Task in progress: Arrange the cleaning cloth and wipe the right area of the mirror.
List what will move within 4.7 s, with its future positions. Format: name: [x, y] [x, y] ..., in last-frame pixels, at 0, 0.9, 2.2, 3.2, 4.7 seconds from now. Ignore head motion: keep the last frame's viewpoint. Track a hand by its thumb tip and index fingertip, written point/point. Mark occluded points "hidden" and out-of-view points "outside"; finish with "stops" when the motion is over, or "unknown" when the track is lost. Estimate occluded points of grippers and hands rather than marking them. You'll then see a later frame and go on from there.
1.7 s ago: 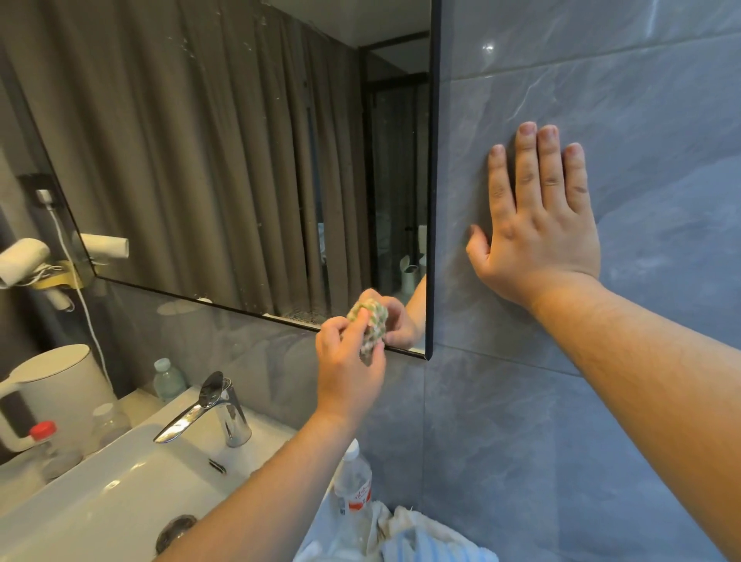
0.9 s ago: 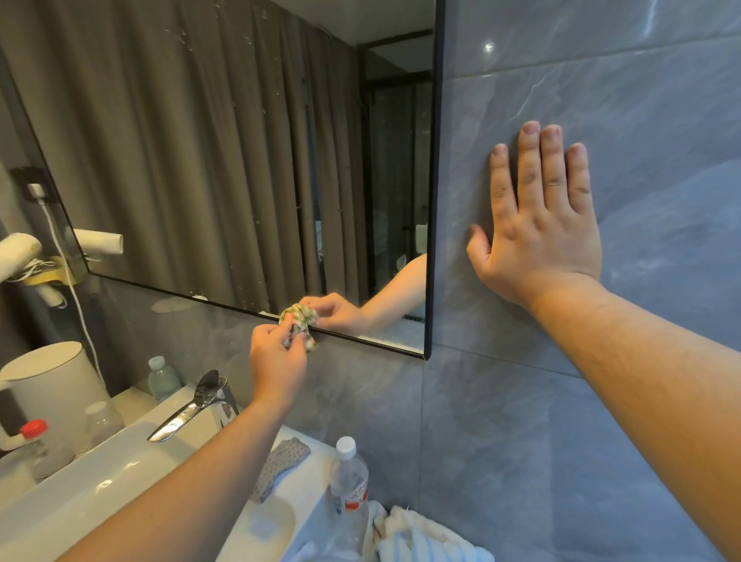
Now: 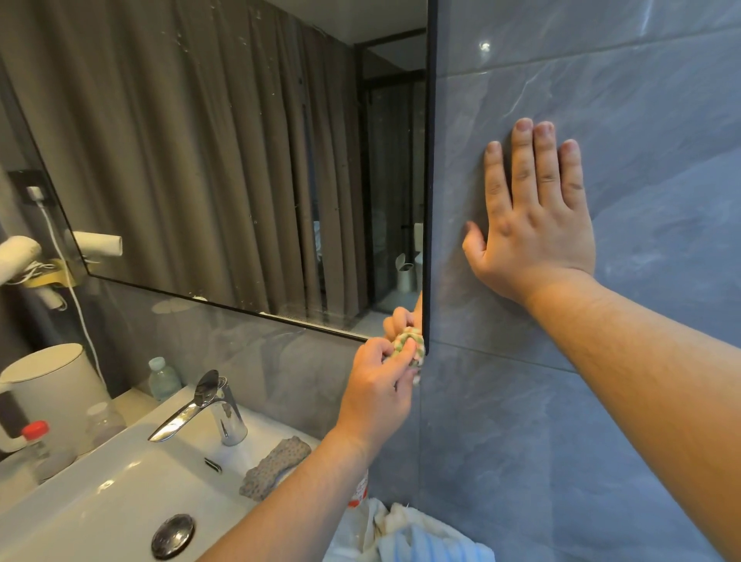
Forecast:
green checkered cloth: [410, 349] [298, 292] [286, 281] [388, 269] [398, 223]
left hand: [409, 364]/[411, 337] [296, 298]/[280, 278] [282, 280]/[268, 263] [377, 287]/[382, 254] [397, 244]/[393, 211]

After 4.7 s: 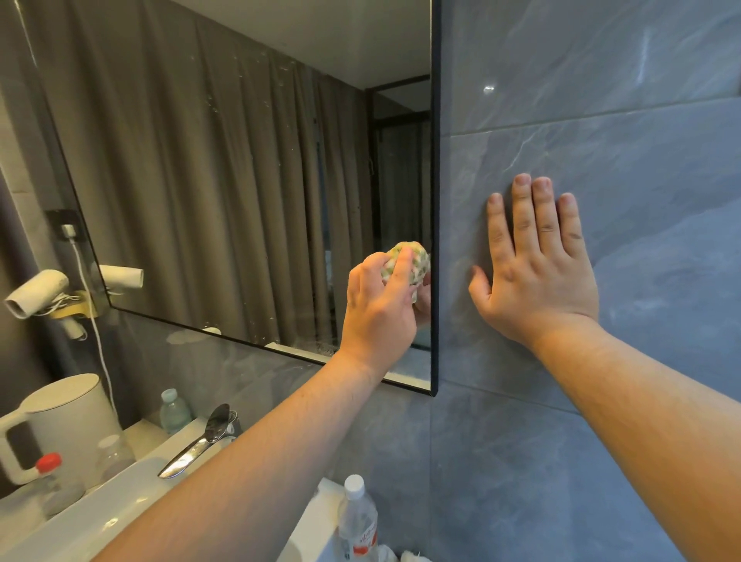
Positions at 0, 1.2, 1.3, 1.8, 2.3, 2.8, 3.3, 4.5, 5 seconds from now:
green checkered cloth: [406, 265] [398, 261] [399, 265] [413, 253] [420, 142] [417, 148] [416, 71] [376, 145] [365, 185]
left hand: [405, 286]/[401, 254] [415, 284]/[417, 255] [418, 291]/[419, 261] [409, 262]/[422, 251] [409, 164]/[414, 134] [402, 167]/[417, 143] [411, 91]/[417, 62] [366, 153]/[371, 134] [358, 198]/[363, 179]
right hand: [479, 260]/[503, 187] [480, 261]/[502, 189] [480, 263]/[502, 189] [499, 235]/[503, 189] [466, 106]/[476, 22] [462, 107]/[470, 22] [460, 106]/[468, 19] [459, 108]/[473, 20] [455, 110]/[474, 20]

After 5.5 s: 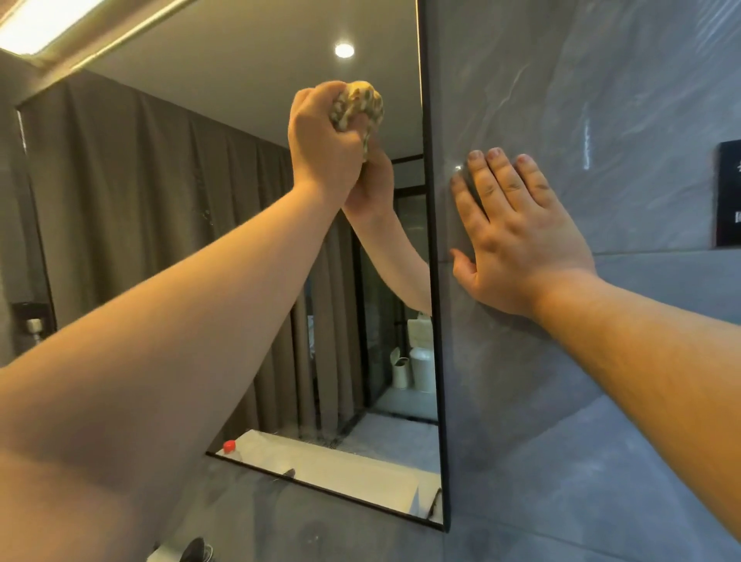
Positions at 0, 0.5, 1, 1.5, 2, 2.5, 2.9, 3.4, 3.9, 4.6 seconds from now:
green checkered cloth: [357, 107] [410, 239] [400, 18] outside [398, 13] outside outside outside outside [307, 7]
left hand: [352, 120]/[346, 92] [405, 251]/[408, 222] [387, 29]/[397, 1] outside [379, 25]/outside outside outside [242, 19]/[221, 5] outside [298, 19]/[307, 10]
right hand: [451, 245]/[463, 167] [455, 248]/[466, 174] [458, 175]/[462, 125] [460, 175]/[462, 129] [457, 177]/[462, 127] [457, 178]/[462, 129] [453, 178]/[459, 127] [422, 176]/[434, 124] [451, 175]/[461, 125] [453, 172]/[462, 122]

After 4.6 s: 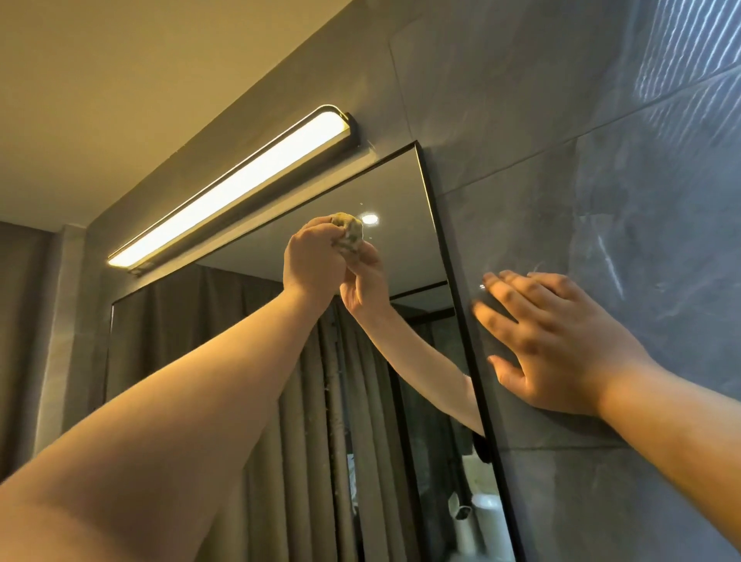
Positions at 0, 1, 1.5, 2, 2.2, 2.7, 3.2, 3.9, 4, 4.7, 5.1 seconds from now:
green checkered cloth: [346, 232] [359, 346] [364, 386] [335, 415] [282, 371] [345, 459] [319, 388] outside outside [351, 518] outside
left hand: [339, 240]/[346, 233] [348, 357]/[357, 343] [354, 405]/[358, 384] [318, 425]/[327, 406] [279, 385]/[279, 363] [341, 481]/[341, 454] [310, 398]/[319, 378] outside outside [352, 544]/[345, 503] outside/[364, 554]
right hand: [494, 356]/[491, 305] [491, 375]/[489, 303] [494, 419]/[497, 339] [496, 422]/[498, 341] [496, 421]/[497, 340] [494, 418]/[497, 339] [493, 415]/[497, 337] [493, 481]/[498, 388] [495, 485]/[501, 394] stops

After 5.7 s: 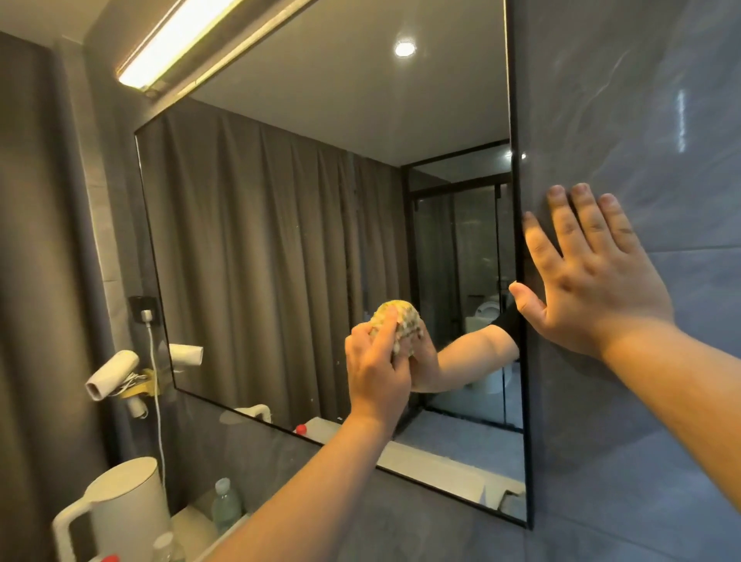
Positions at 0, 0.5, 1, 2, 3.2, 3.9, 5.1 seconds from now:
green checkered cloth: [396, 324] [398, 357] [322, 392] [336, 446] [297, 413] [405, 456] [409, 459]
left hand: [399, 344]/[391, 317] [389, 373]/[389, 344] [320, 395]/[303, 384] [340, 460]/[330, 443] [301, 423]/[293, 411] [410, 471]/[394, 445] [409, 473]/[407, 451]
right hand: [515, 282]/[538, 208] [512, 283]/[534, 207] [514, 280]/[536, 203] [525, 352]/[540, 287] stops

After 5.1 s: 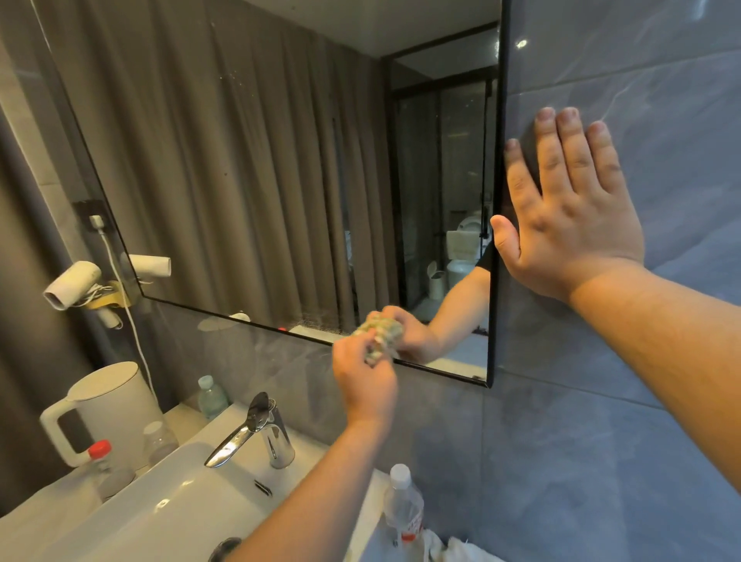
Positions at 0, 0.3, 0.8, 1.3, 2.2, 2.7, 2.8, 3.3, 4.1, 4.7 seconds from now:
green checkered cloth: [379, 338] [370, 333] [398, 339] [294, 321] outside outside outside hidden hidden hidden
left hand: [379, 351]/[376, 331] [372, 339]/[358, 330] [399, 349]/[387, 339] [289, 325]/[285, 322] [434, 505]/[440, 485] outside unknown
right hand: [495, 210]/[519, 130] [496, 210]/[519, 130] [496, 211]/[518, 131] [497, 212]/[520, 134] outside/[438, 492] outside outside unknown

